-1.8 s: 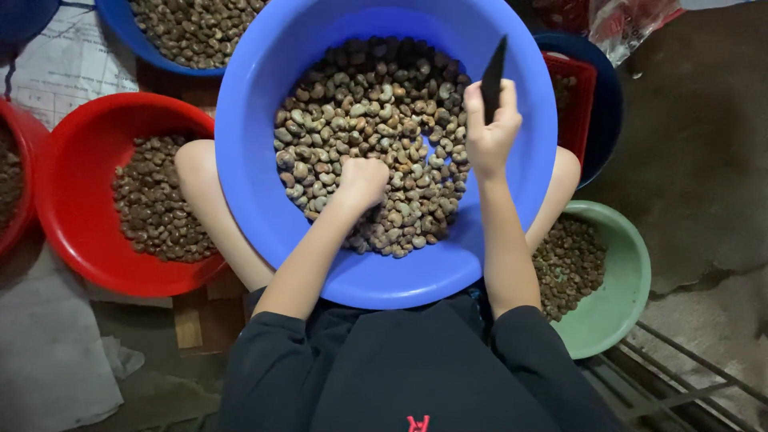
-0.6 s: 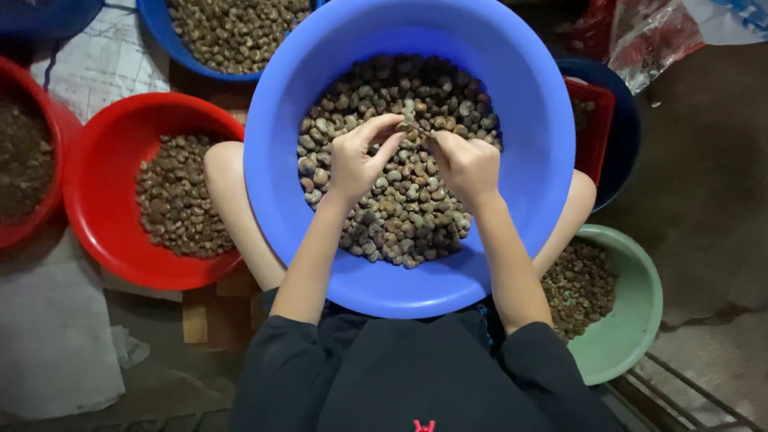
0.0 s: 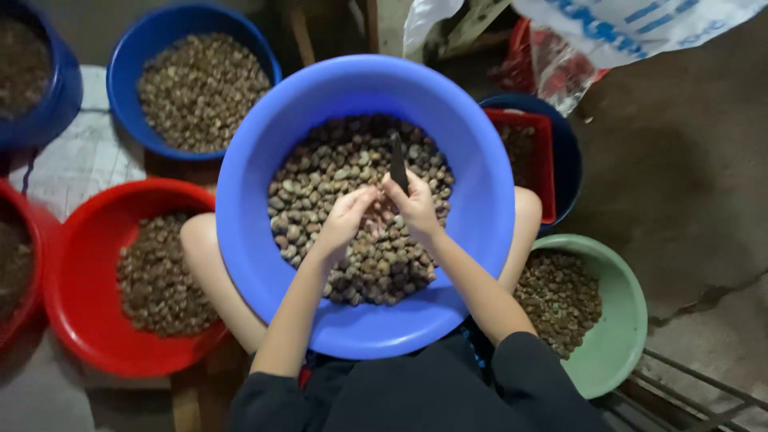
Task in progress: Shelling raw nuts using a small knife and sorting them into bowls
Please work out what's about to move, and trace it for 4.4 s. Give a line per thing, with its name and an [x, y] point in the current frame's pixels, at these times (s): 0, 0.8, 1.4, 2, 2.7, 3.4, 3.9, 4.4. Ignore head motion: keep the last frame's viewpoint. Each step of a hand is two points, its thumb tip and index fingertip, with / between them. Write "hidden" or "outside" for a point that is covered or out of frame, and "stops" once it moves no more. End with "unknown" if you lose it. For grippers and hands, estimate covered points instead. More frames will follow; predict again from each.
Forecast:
small black knife: [398, 166] [384, 180] [395, 161] [397, 168] [378, 184] [567, 136] [532, 137] [526, 143]
raw cashew nut: [379, 192] [350, 172] [372, 184] [372, 180] [362, 182] hidden hidden hidden
left hand: [371, 193]/[385, 195] [347, 181]/[354, 182] [371, 195]/[370, 187] [374, 188]/[378, 177] [364, 191]/[362, 184] [327, 170]/[297, 156] [457, 278]/[452, 244] [398, 189]/[403, 183]
right hand: [388, 179]/[389, 186] [389, 181]/[382, 179] [392, 171]/[393, 188] [378, 182]/[382, 182] [384, 189]/[389, 188] [549, 128]/[556, 127] [517, 138]/[514, 139] [513, 141]/[515, 157]

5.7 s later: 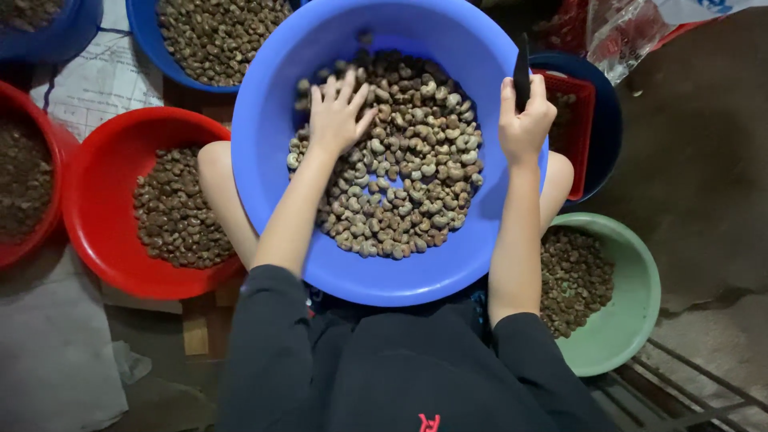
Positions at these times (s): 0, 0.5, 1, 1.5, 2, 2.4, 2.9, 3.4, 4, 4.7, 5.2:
small black knife: [522, 74] [499, 78] [491, 79] [424, 101] [413, 108] [408, 114] [416, 101] [420, 108] [419, 130] [418, 108] [423, 122]
raw cashew nut: hidden hidden [466, 131] [402, 113] [379, 101] [374, 107] [408, 129] [401, 128] [390, 121] [404, 127] [383, 118]
left hand: [375, 111]/[363, 82] [431, 138]/[423, 133] [458, 146]/[461, 132] [398, 122]/[393, 108] [379, 113]/[370, 95] [374, 119]/[368, 103] [399, 137]/[406, 128] [389, 133]/[401, 141] [391, 132]/[394, 124] [406, 143]/[405, 122] [381, 133]/[380, 114]
right hand: [509, 82]/[512, 89] [491, 88]/[497, 92] [482, 87]/[487, 101] [407, 116]/[407, 113] [415, 118]/[412, 114] [415, 125]/[418, 122] [414, 118]/[409, 130] [409, 126]/[407, 128] [419, 126]/[416, 125] [413, 126]/[399, 141] [424, 125]/[436, 142]

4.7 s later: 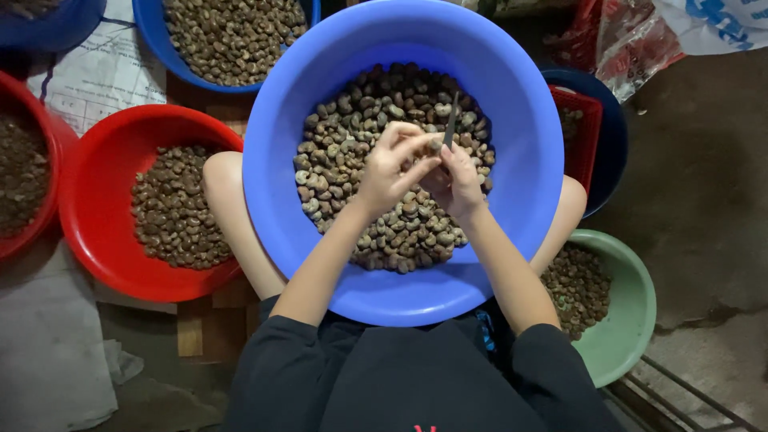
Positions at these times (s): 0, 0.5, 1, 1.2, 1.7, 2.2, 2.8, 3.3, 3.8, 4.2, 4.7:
small black knife: [451, 124] [452, 136] [454, 123] [452, 122] [542, 126] [434, 132] [428, 146] [448, 124] [433, 147] [446, 138] [443, 124]
raw cashew nut: [436, 142] [416, 132] [414, 129] [429, 141] hidden hidden hidden hidden hidden hidden hidden
raw cashew nut: hidden hidden hidden hidden hidden [413, 125] [405, 124] [426, 145] [421, 131] [420, 139] [431, 150]
left hand: [438, 157]/[437, 137] [414, 146]/[413, 127] [409, 141]/[414, 125] [431, 161]/[426, 148] [398, 158]/[395, 158] [404, 131]/[410, 116] [395, 129]/[403, 121] [423, 153]/[424, 140] [415, 143]/[424, 141] [420, 152]/[425, 146] [431, 160]/[433, 139]
right hand: [445, 141]/[429, 155] [454, 139]/[463, 157] [451, 130]/[458, 140] [435, 142]/[440, 133] [519, 114]/[538, 109] [442, 143]/[443, 141] [434, 146]/[431, 148] [431, 137]/[432, 144] [437, 148]/[437, 150] [445, 138]/[456, 153] [432, 145]/[431, 145]

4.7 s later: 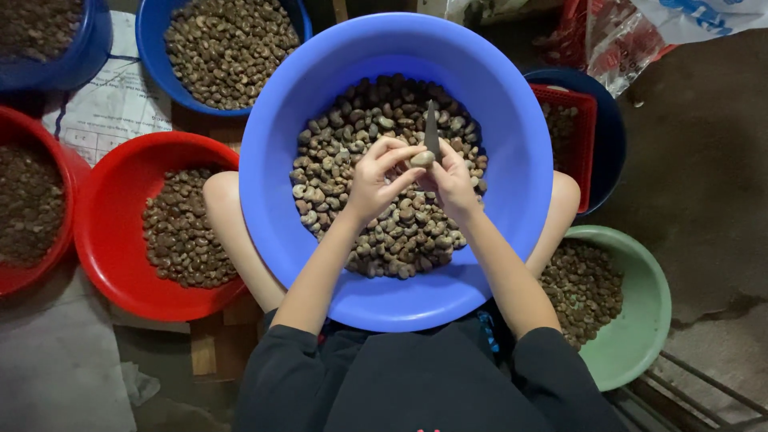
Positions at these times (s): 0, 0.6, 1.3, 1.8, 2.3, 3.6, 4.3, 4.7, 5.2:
small black knife: [432, 133] [420, 141] [621, 118] [435, 133] [415, 139] [445, 132] [435, 142] [437, 139] [429, 134]
raw cashew nut: [421, 158] [392, 130] hidden hidden hidden hidden hidden hidden hidden
raw cashew nut: hidden hidden hidden [402, 141] [391, 134] [420, 152] [415, 151] [415, 166] [411, 160]
left hand: [422, 169]/[422, 148] [391, 140]/[394, 138] [411, 204]/[409, 204] [405, 152]/[398, 135] [394, 148]/[390, 130] [413, 163]/[422, 157] [411, 163]/[411, 149] [416, 177]/[414, 157] [414, 162]/[412, 154]
right hand: [422, 154]/[422, 154] [426, 149]/[425, 154] [589, 110]/[617, 111] [422, 150]/[425, 146] [422, 153]/[426, 150] [430, 145]/[427, 144] [438, 147]/[455, 162] [426, 159]/[419, 161] [419, 155]/[413, 160]

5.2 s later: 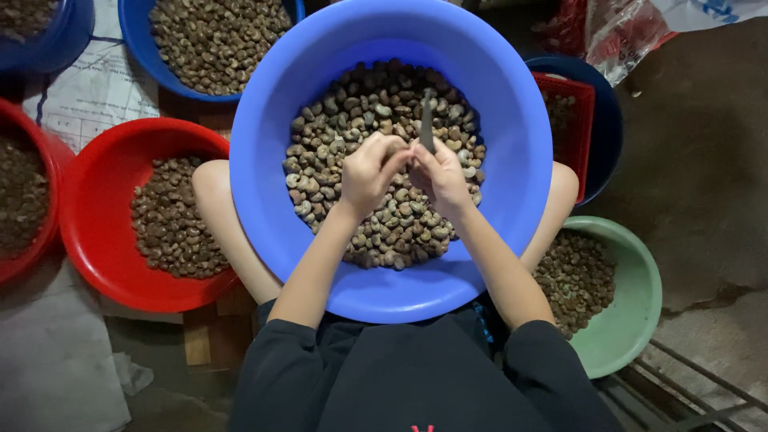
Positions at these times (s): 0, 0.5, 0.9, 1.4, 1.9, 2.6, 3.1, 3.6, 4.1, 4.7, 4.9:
small black knife: [427, 124] [414, 137] [432, 143] [600, 114] [427, 127] [440, 117] [413, 138] [433, 134] [442, 119] [439, 132] [437, 135]
raw cashew nut: [409, 150] [393, 132] [402, 144] [575, 91] hidden hidden hidden hidden hidden hidden hidden
raw cashew nut: hidden hidden hidden hidden [407, 149] [417, 140] [386, 122] [391, 129] [420, 147] [404, 129] [405, 135]
left hand: [413, 152]/[410, 145] [395, 145]/[390, 145] [397, 154]/[387, 164] [374, 190]/[369, 191] [403, 161]/[400, 142] [418, 152]/[411, 132] [386, 132]/[385, 116] [387, 139]/[388, 123] [417, 160]/[422, 166] [398, 141]/[405, 137] [401, 146]/[407, 139]
right hand: [417, 145]/[411, 150] [421, 143]/[420, 145] [429, 138]/[441, 147] [583, 107]/[607, 94] [411, 147]/[417, 155] [431, 135]/[422, 132] [420, 145]/[419, 145] [435, 136]/[438, 135] [428, 139]/[424, 137] [438, 140]/[443, 145] [433, 137]/[444, 147]

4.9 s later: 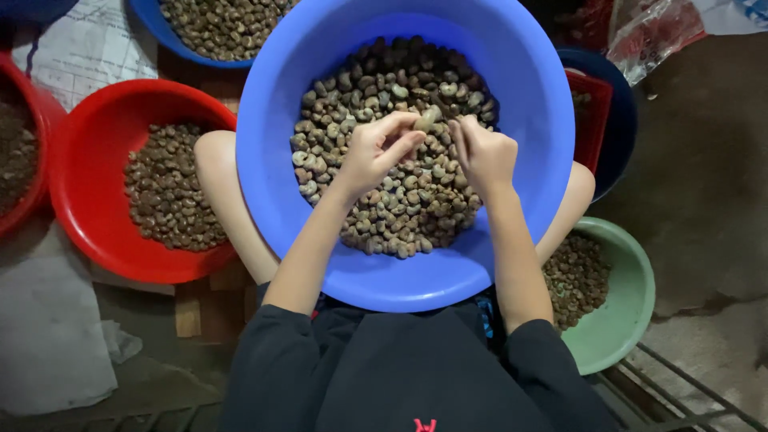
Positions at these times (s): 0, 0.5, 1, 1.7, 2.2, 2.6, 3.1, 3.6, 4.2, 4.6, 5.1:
small black knife: [456, 122] [452, 119] [450, 110] [471, 118] [614, 109] [533, 101] [456, 108] [439, 111] [457, 101] [453, 104] [434, 113]
raw cashew nut: [426, 120] [434, 148] [430, 130] [443, 141] hidden hidden hidden hidden hidden hidden hidden
raw cashew nut: hidden hidden hidden hidden hidden hidden [433, 119] [417, 104] [428, 108] [434, 122] [417, 113]
left hand: [421, 132]/[428, 124] [434, 162]/[432, 143] [437, 142]/[435, 123] [446, 158]/[442, 136] [408, 135]/[384, 105] [421, 140]/[414, 122] [429, 140]/[424, 122] [415, 118]/[406, 104] [427, 122]/[416, 120] [429, 137]/[427, 119] [418, 123]/[412, 105]
right hand: [452, 124]/[461, 135] [439, 138]/[440, 144] [447, 124]/[432, 126] [449, 134]/[455, 128] [586, 100]/[634, 104] [509, 109]/[529, 103] [450, 117]/[462, 110] [445, 120]/[440, 112] [453, 114]/[446, 124] [433, 124]/[434, 126] [434, 126]/[434, 126]

